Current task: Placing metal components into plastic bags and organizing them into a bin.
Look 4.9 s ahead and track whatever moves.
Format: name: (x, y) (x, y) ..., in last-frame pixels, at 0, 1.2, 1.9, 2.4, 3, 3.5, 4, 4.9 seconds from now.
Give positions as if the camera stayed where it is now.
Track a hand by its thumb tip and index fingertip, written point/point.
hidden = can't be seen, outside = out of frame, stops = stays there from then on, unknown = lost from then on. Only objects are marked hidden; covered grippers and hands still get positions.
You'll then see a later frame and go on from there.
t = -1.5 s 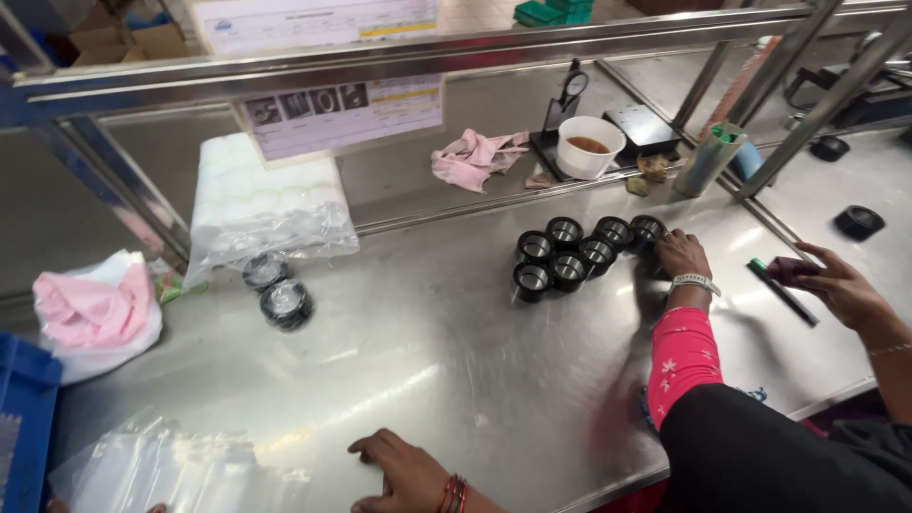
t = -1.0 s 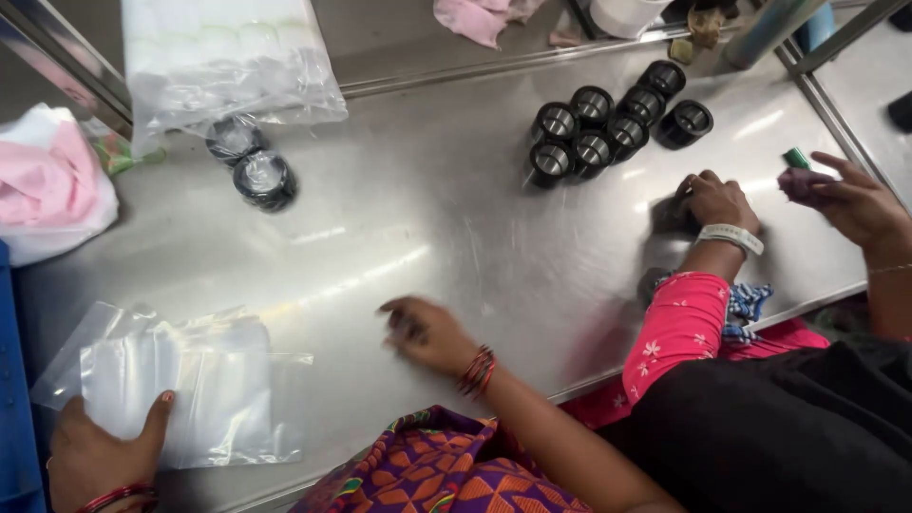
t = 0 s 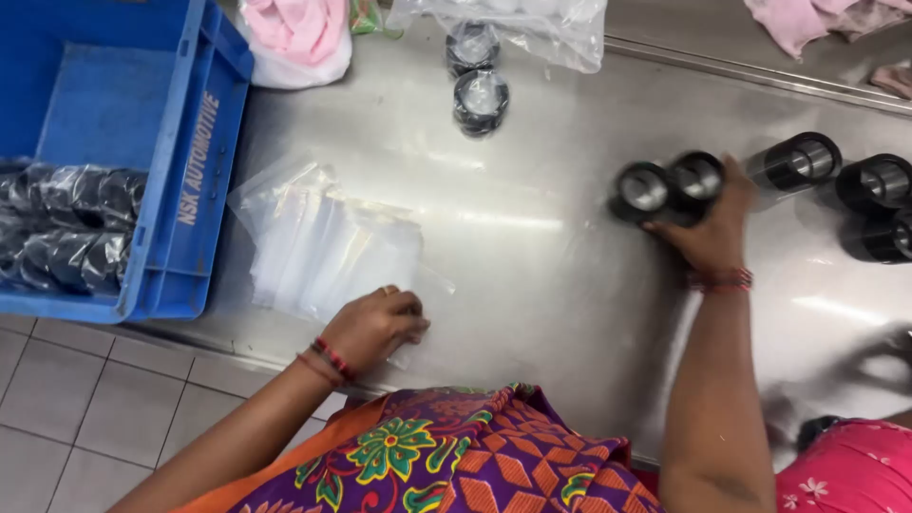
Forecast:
black metal ring: (694, 181) (469, 282) (463, 256) (430, 176) stops
black metal ring: (640, 192) (495, 155) (495, 155) (491, 157) (462, 257) (467, 267) (521, 230) (507, 122)
black metal ring: hidden hidden (614, 184) (614, 184) (614, 184) (614, 184) (614, 184) (442, 254)
left hand: (415, 337)/(422, 330) (449, 260)/(448, 251) (448, 263)/(454, 242) (426, 274)/(420, 273) (464, 268)/(462, 262) (452, 278)/(457, 235) (452, 287)/(447, 269) (465, 267)/(467, 265)
right hand: (648, 231)/(729, 162) (453, 313)/(451, 246) (464, 278)/(478, 255) (480, 194)/(504, 127) (489, 284)/(493, 245) (474, 274)/(488, 259) (511, 253)/(530, 225) (515, 274)/(518, 241)

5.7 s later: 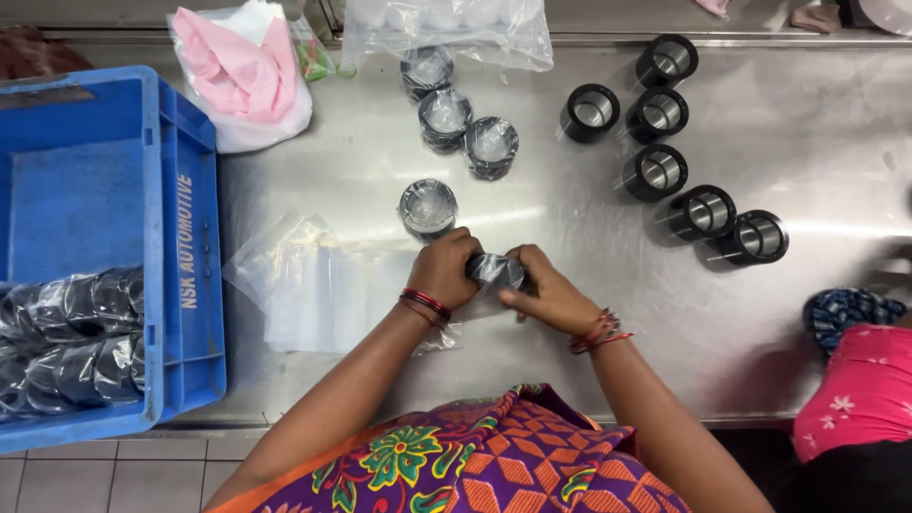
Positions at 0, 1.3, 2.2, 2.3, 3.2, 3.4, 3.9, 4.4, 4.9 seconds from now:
black metal ring: (494, 274) (511, 199) stops
black metal ring: (590, 111) (509, 305) (523, 293) (530, 297) (569, 145) stops
black metal ring: (656, 171) (656, 171) (656, 171) (656, 171) (563, 299) (539, 308) (493, 292) (509, 291) (586, 248)
left hand: (479, 277)/(477, 263) (502, 309)/(503, 302) (489, 293)/(492, 277) (498, 307)/(494, 279) (449, 297)/(447, 295) (459, 304)/(463, 299) (495, 285)/(501, 281) (481, 294)/(486, 275) (441, 315)/(436, 303)
right hand: (499, 301)/(506, 272) (530, 284)/(538, 278) (505, 310)/(519, 284) (514, 305)/(530, 287) (544, 324)/(565, 265) (530, 332)/(543, 270) (506, 341)/(505, 266) (504, 310)/(513, 278) (560, 272)/(582, 242)

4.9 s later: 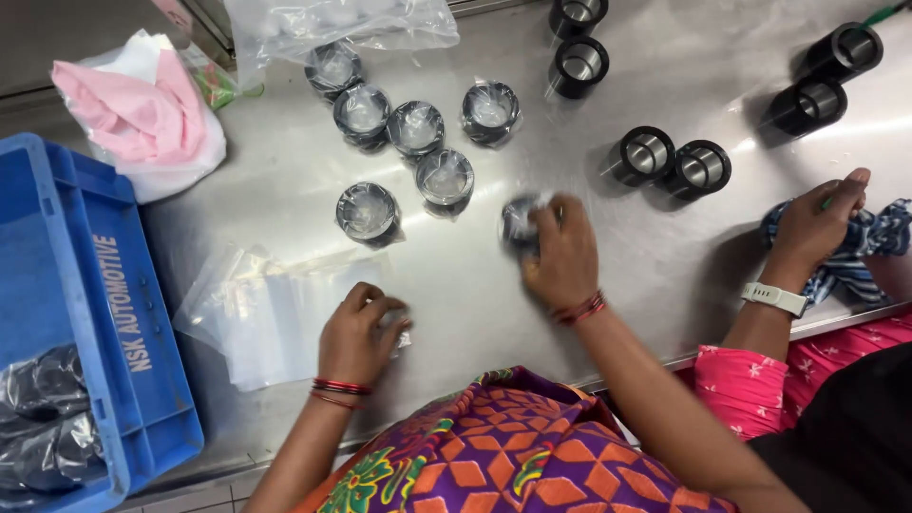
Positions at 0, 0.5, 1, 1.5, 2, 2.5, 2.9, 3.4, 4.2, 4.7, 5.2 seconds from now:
black metal ring: (523, 225) (522, 166) stops
black metal ring: (641, 154) (594, 229) (448, 302) (469, 293) (483, 295) (520, 223) stops
black metal ring: (698, 168) (698, 168) (698, 168) (698, 168) (698, 168) (672, 200) (508, 317) (461, 307) (436, 246) (387, 229) (387, 229)
black metal ring: (807, 105) (807, 105) (807, 105) (807, 105) (807, 105) (807, 105) (807, 105) (807, 105) (807, 105) (592, 219) (437, 327)
left hand: (410, 317)/(402, 307) (457, 307)/(455, 302) (469, 310)/(461, 307) (462, 323)/(452, 279) (451, 313)/(442, 275) (429, 313)/(427, 311) (460, 312)/(458, 304) (458, 316)/(455, 304) (428, 341)/(433, 333) (439, 327)/(439, 325) (454, 322)/(446, 320)
right hand: (521, 251)/(535, 218) (588, 258)/(587, 200) (498, 286)/(494, 258) (471, 295)/(481, 281) (490, 294)/(498, 276) (637, 219)/(689, 174) (512, 330)/(512, 274) (471, 320)/(465, 282) (459, 274)/(445, 245) (576, 238)/(594, 183) (490, 310)/(497, 273)

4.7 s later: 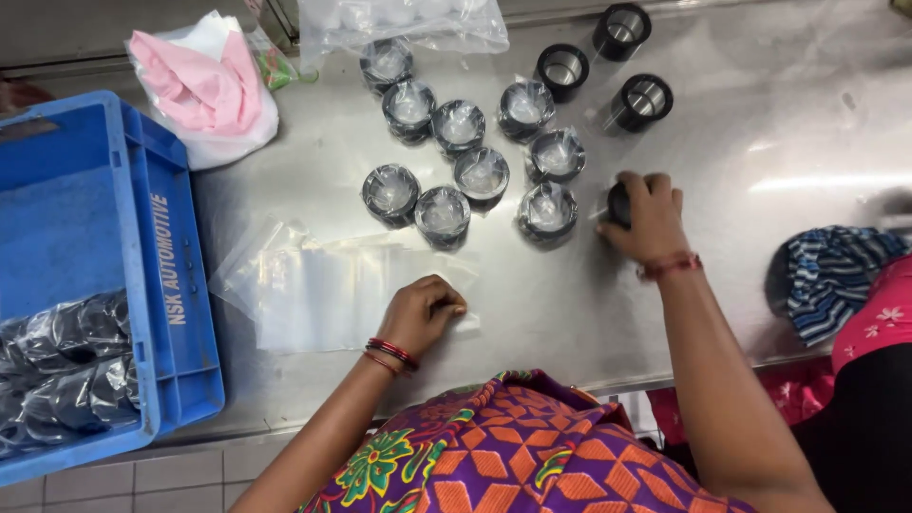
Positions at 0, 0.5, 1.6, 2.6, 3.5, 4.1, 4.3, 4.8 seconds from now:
black metal ring: (390, 194) (390, 194) (390, 194) (390, 194) (390, 194) (390, 194) (304, 196) (337, 182)
black metal ring: (623, 204) (469, 294) (472, 269) (435, 239) stops
black metal ring: (641, 103) (641, 103) (641, 103) (582, 241) (374, 373) (435, 320) (398, 246) (385, 263)
left hand: (457, 307)/(456, 305) (475, 301)/(467, 298) (421, 301)/(413, 273) (457, 310)/(455, 301) (444, 326)/(446, 289) (458, 311)/(443, 254) (370, 227)/(358, 161) (386, 202)/(370, 150)
right hand: (599, 228)/(622, 172) (509, 293)/(517, 257) (490, 285)/(491, 269) (580, 269)/(589, 206) (462, 302)/(468, 277) (488, 299)/(487, 277) (479, 233)/(465, 206) (450, 272)/(418, 215)

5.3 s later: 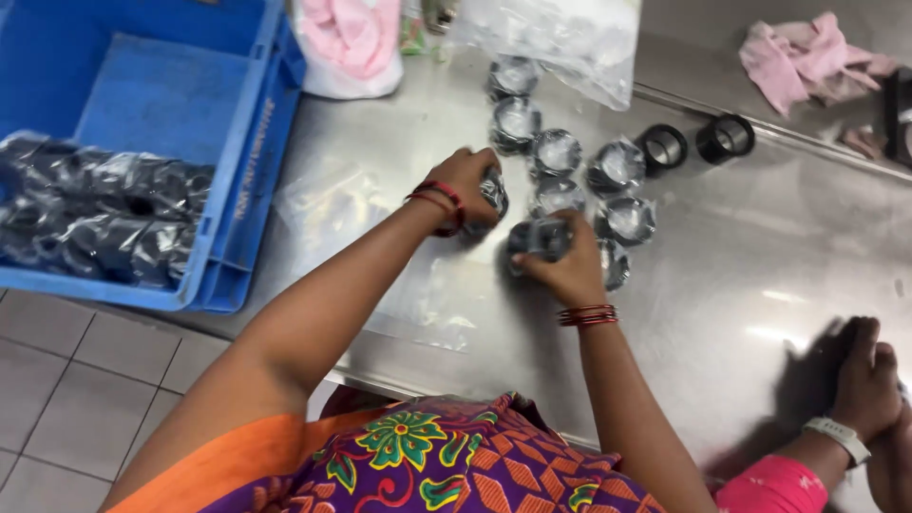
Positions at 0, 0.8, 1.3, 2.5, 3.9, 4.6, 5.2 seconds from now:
black metal ring: (489, 190) (130, 113) hidden hidden hidden hidden hidden
black metal ring: (554, 154) (554, 154) (554, 154) (554, 154) (554, 154) (630, 149) (639, 149)
black metal ring: (559, 198) (559, 198) (559, 198) (536, 210) hidden hidden hidden
black metal ring: (610, 264) hidden hidden (622, 200) hidden hidden hidden
black metal ring: (482, 211) (119, 105) hidden hidden hidden hidden hidden
black metal ring: (524, 251) (160, 107) hidden hidden hidden hidden hidden
black metal ring: (546, 238) (149, 97) hidden hidden hidden hidden hidden
bagged black metal ring: (514, 124) (514, 124) (514, 124) (514, 124) hidden (534, 111) (563, 50)
left hand: (483, 216)/(494, 175) (112, 52)/(147, 82) (154, 84)/(161, 93) (535, 250)/(550, 195) (212, 118)/(222, 38) (533, 148)/(540, 96) (569, 94)/(557, 42)
right hand: (521, 260)/(553, 217) (161, 47)/(175, 71) (99, 47)/(164, 75) (597, 228)/(649, 175) (425, 120)/(444, 78) (606, 172)/(646, 140) (614, 181)/(642, 135)

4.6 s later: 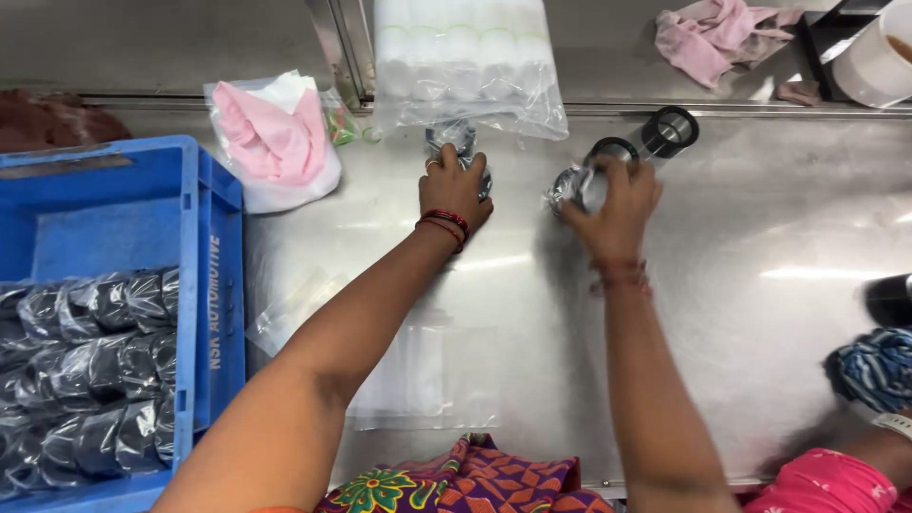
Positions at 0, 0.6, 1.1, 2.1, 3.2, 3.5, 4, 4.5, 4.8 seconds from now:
black metal ring: (576, 185) (585, 179) (594, 185) (163, 215) (136, 244) stops
black metal ring: (567, 197) (574, 194) (579, 201) (136, 222) (100, 247) stops
black metal ring: (611, 158) (611, 158) (611, 158) (611, 158) (611, 158) (608, 154) (596, 184) (613, 190) (585, 283)
bagged black metal ring: (449, 140) (449, 140) (484, 146) (108, 230) (63, 250) stops
bagged black metal ring: (473, 177) (480, 118) (480, 129) (48, 246) (29, 252) stops
small clear plastic bag: hidden hidden hidden hidden hidden hidden (343, 201) (465, 247) (482, 255)
left hand: (485, 206)/(476, 158) (503, 148)/(477, 104) (491, 167)/(499, 126) (10, 186)/(87, 194) (261, 302)/(245, 265) (412, 300)/(377, 263) (357, 204)/(345, 186) (494, 306)/(492, 280) (497, 280)/(496, 272)
right hand: (561, 210)/(588, 172) (573, 213)/(584, 164) (573, 227)/(589, 176) (157, 170)/(151, 186) (537, 188)/(595, 164) (572, 171)/(629, 133) (576, 205)/(623, 160) (586, 210)/(630, 179) (567, 297)/(599, 257)

